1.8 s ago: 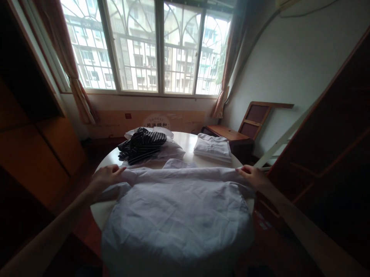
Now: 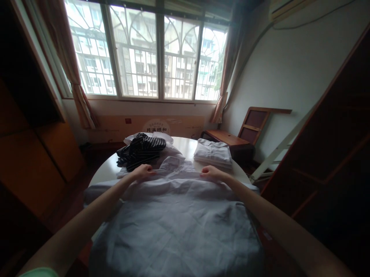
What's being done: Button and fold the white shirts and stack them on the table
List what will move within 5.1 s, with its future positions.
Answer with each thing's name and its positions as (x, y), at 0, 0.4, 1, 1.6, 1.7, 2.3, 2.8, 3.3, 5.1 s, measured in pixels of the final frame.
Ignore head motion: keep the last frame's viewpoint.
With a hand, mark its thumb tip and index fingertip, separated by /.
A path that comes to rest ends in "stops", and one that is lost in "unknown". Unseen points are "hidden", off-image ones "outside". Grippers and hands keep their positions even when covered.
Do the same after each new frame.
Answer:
right hand: (201, 175)/(203, 177) (207, 177)/(210, 176) (186, 174)/(183, 167) (205, 181)/(204, 174) (206, 181)/(205, 174) (207, 181)/(206, 174) (206, 180)/(204, 173) (209, 179)/(206, 172) (205, 162)/(204, 160)

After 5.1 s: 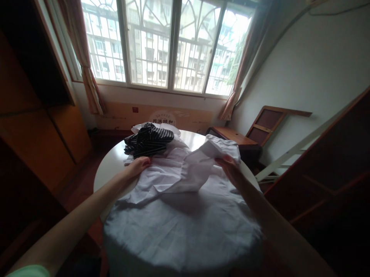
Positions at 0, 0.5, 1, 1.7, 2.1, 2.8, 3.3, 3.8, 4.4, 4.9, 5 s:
white long-sleeved shirt: (181, 208) (181, 212) (183, 214) (181, 209) (181, 210) (179, 207) (178, 196) stops
left hand: (151, 165)/(151, 166) (151, 173)/(152, 170) (125, 198)/(126, 198) (149, 161)/(146, 166) (150, 163)/(150, 163) (150, 151)/(150, 153) (156, 148)/(152, 137) (143, 158)/(140, 154) (133, 164)/(135, 164) (130, 164)/(133, 164) (130, 165)/(133, 165)
right hand: (215, 159)/(214, 157) (304, 223)/(287, 224) (298, 225)/(284, 224) (229, 173)/(229, 174) (205, 170)/(211, 170) (204, 154)/(204, 154) (190, 146)/(195, 139) (215, 177)/(218, 179) (229, 204)/(239, 205) (232, 215)/(234, 214) (231, 215)/(235, 216)

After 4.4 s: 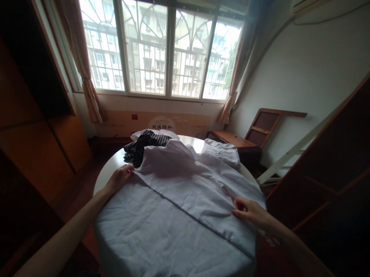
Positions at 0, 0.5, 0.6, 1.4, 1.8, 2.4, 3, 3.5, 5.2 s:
white long-sleeved shirt: (176, 203) (177, 204) (177, 205) (176, 211) (177, 211) (177, 214) (177, 216) (179, 216) (179, 209)
left hand: (132, 172)/(134, 172) (129, 172)/(132, 172) (128, 173)/(132, 173) (128, 172)/(133, 170) (127, 172)/(131, 171) (127, 177)/(127, 180) (140, 177)/(135, 181) (141, 171)/(141, 164) (153, 169)/(149, 160)
right hand: (230, 209)/(240, 211) (233, 221)/(235, 221) (232, 221)/(236, 222) (232, 226)/(235, 225) (238, 233)/(252, 242) (240, 229)/(249, 232) (222, 234)/(212, 214) (226, 239)/(214, 219) (183, 163)/(184, 157)

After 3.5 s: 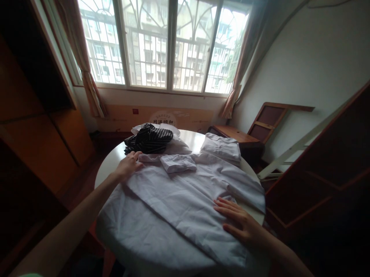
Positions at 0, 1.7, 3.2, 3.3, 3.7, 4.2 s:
left hand: (141, 164)/(141, 157) (153, 162)/(150, 154) (142, 148)/(149, 153) (141, 152)/(147, 157) (141, 187)/(144, 188) (146, 218)/(141, 214)
right hand: (223, 228)/(213, 210) (183, 156)/(184, 150) (205, 211)/(199, 197) (208, 212)/(201, 196) (232, 195)/(229, 197) (236, 200)/(229, 195)

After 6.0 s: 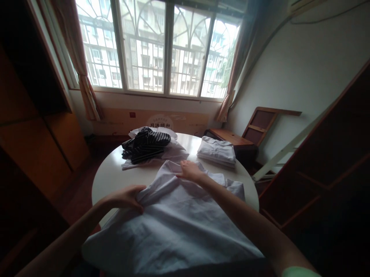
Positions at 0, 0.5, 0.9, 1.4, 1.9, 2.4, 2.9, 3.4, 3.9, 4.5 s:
white long-sleeved shirt: (179, 219) (182, 215) (184, 215) (177, 195) (177, 198) (175, 194) (175, 194) (176, 196) (176, 198) (177, 200)
right hand: (175, 178)/(179, 170) (183, 169)/(182, 169) (198, 164)/(194, 163) (212, 152)/(213, 150) (220, 173)/(222, 175) (234, 227)/(248, 235) (247, 244)/(246, 247) (255, 248)/(251, 250) (235, 230)/(242, 239) (210, 250)/(210, 255)

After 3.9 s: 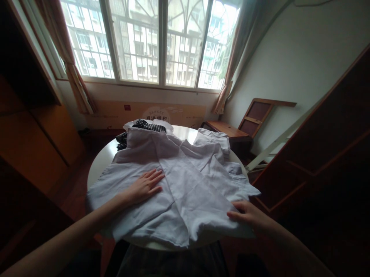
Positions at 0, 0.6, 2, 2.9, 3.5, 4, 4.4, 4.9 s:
white long-sleeved shirt: (172, 186) (173, 188) (174, 187) (173, 188) (174, 192) (170, 190) (173, 171) (172, 172)
left hand: (162, 188)/(165, 175) (160, 188)/(164, 176) (170, 156)/(171, 152) (177, 257)/(186, 232) (106, 237)/(127, 220) unknown
right hand: (227, 213)/(233, 220) (202, 230)/(203, 235) (198, 190)/(193, 178) (213, 260)/(202, 221) (229, 232)/(216, 222) (261, 211)/(252, 210) (233, 173)/(232, 173) (244, 191)/(247, 197)

